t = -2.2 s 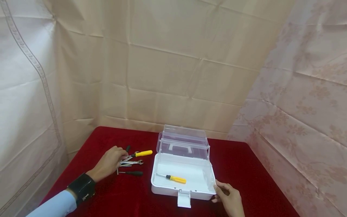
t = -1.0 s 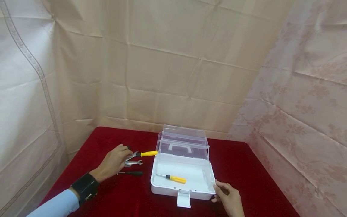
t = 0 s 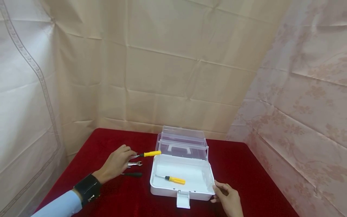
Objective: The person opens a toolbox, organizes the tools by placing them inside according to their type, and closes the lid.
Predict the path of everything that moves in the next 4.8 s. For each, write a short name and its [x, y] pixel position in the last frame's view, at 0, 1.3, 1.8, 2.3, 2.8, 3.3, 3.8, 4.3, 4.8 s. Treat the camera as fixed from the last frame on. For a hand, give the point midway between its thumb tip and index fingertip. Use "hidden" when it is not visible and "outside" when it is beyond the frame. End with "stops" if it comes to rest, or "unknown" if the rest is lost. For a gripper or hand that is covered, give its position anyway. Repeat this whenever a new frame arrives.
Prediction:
yellow-handled screwdriver: [144, 155] [152, 156] [153, 158] [155, 158] [159, 160] [161, 161] [166, 163] [169, 166] [172, 175]
left hand: [135, 157] [143, 159] [145, 160] [147, 160] [150, 160] [152, 162] [156, 163] [160, 166] [163, 172]

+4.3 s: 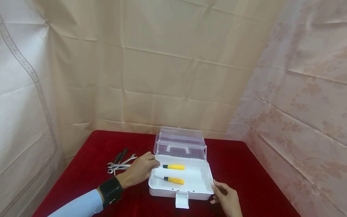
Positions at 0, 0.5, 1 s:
yellow-handled screwdriver: [168, 166] [171, 176] [170, 187]
left hand: [159, 166] [161, 173] [164, 176]

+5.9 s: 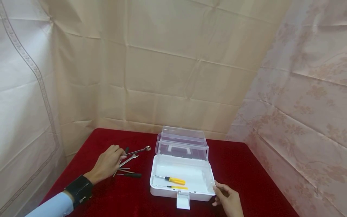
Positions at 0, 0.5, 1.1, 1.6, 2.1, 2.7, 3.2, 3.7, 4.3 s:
silver open-end wrench: [136, 152] [138, 152] [141, 151] [142, 153] [145, 153] [148, 152] [153, 152] [156, 153] [159, 153]
left hand: [125, 157] [128, 156] [131, 156] [133, 157] [135, 157] [139, 156] [144, 156] [148, 156] [151, 155]

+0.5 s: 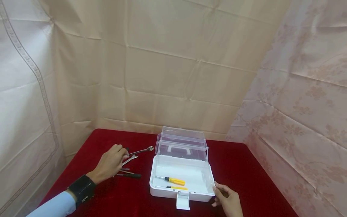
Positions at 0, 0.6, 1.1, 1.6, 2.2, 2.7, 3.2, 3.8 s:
silver open-end wrench: [138, 152] [140, 152] [142, 153] [144, 153] [148, 153] [152, 153] [156, 154] [158, 153]
left hand: [127, 157] [131, 157] [133, 157] [135, 157] [139, 156] [144, 156] [148, 156] [151, 156]

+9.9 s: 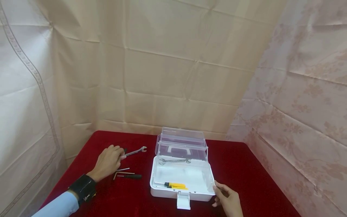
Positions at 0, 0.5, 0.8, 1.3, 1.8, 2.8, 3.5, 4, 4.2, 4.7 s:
silver open-end wrench: [133, 153] [135, 151] [136, 150] [139, 149] [141, 152] [145, 152] [150, 154] [151, 154] [153, 154] hidden
left hand: [124, 157] [126, 155] [128, 155] [132, 154] [135, 155] [139, 155] [143, 156] stops

